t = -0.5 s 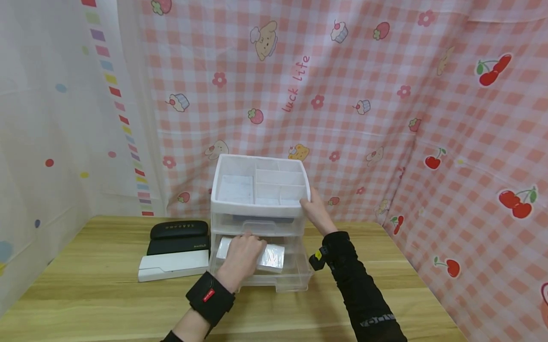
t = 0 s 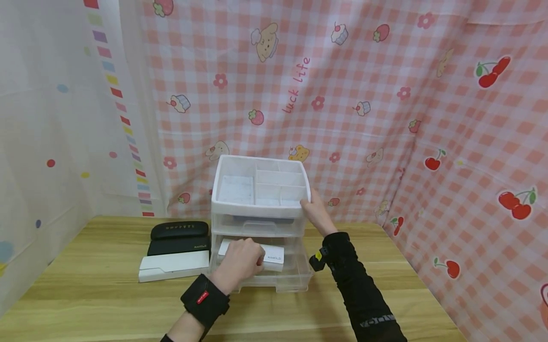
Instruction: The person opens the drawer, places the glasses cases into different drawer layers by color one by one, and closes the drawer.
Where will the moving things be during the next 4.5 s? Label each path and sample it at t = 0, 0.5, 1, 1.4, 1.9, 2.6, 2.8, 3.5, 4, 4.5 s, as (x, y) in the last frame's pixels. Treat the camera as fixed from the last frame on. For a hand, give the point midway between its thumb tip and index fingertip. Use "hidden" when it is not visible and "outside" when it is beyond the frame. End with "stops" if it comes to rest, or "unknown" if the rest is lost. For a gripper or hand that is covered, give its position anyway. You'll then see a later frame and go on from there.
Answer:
white glasses case with logo: (252, 255) (252, 248) (254, 242) stops
left hand: (257, 259) (263, 258) (258, 249) (238, 242) (208, 235) (195, 258) (193, 261) (189, 265) (187, 266) (181, 262)

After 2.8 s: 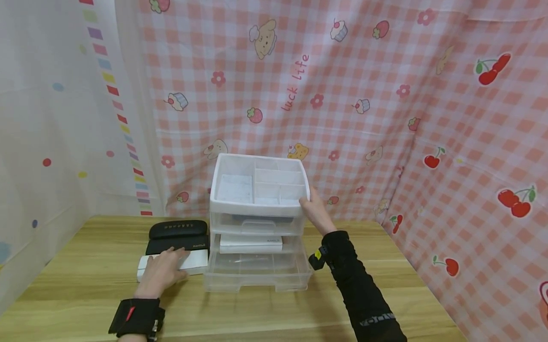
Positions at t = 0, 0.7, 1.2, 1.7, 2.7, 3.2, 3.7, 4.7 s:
plain white glasses case: (173, 265) (172, 270) (171, 272) (164, 269) (167, 238) (195, 235) (223, 240) (253, 251)
left hand: (192, 260) (188, 265) (186, 266) (179, 262) (184, 234) (208, 233) (235, 235) (263, 246)

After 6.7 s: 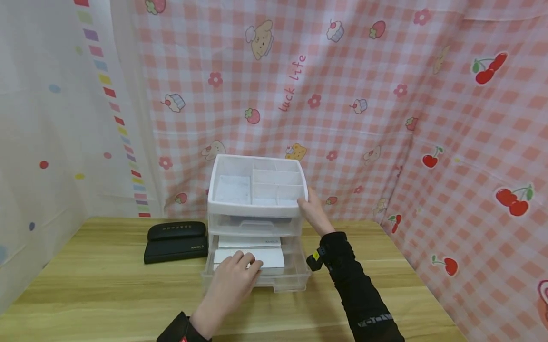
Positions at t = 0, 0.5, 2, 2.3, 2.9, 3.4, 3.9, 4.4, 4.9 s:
clear plastic drawer: (256, 272) (256, 272) (254, 246) stops
left hand: (259, 263) (265, 284) (259, 252) (260, 249) (259, 247) (267, 256) (248, 255) (244, 252) unknown

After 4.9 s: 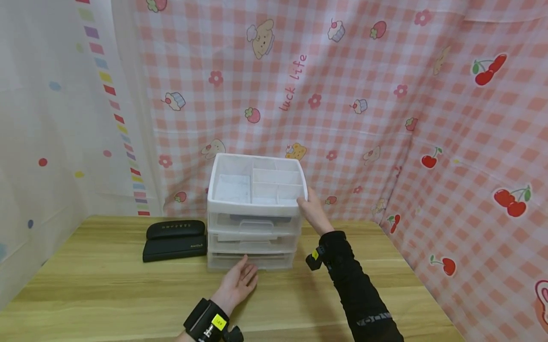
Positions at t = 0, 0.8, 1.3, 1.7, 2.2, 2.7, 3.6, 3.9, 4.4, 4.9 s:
clear plastic drawer: (251, 265) (251, 274) (252, 280) (252, 282) (253, 287) stops

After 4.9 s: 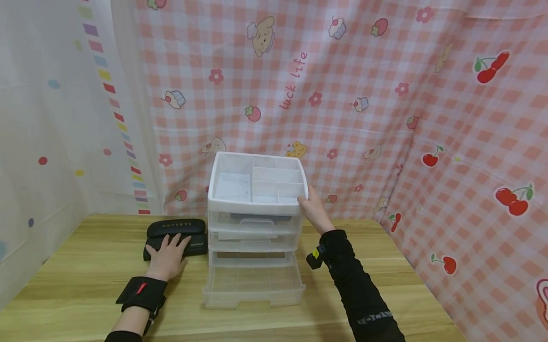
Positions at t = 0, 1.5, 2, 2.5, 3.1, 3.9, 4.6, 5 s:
black rectangular glasses case: (175, 247) (166, 269) (165, 264) (199, 261) (242, 265) (250, 272) (247, 274) (246, 267)
left hand: (192, 246) (180, 264) (180, 259) (212, 257) (249, 264) (255, 270) (253, 271) (251, 263)

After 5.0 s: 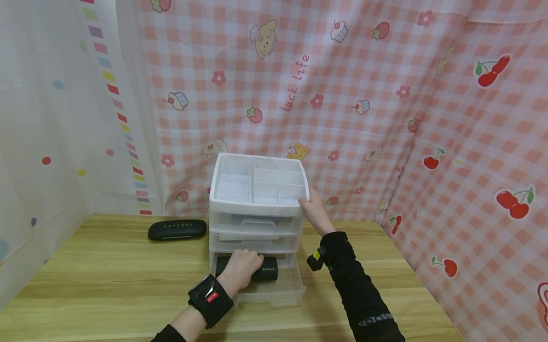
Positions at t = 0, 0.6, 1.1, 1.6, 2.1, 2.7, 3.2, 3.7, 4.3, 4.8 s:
black oval glasses case: (177, 230) (177, 230) (177, 230) (177, 230) (178, 230) (177, 231) (180, 241) (176, 251) (170, 260) (181, 259)
left hand: (251, 264) (248, 259) (245, 260) (190, 232) (190, 230) (190, 233) (188, 238) (185, 247) (179, 255) (192, 256)

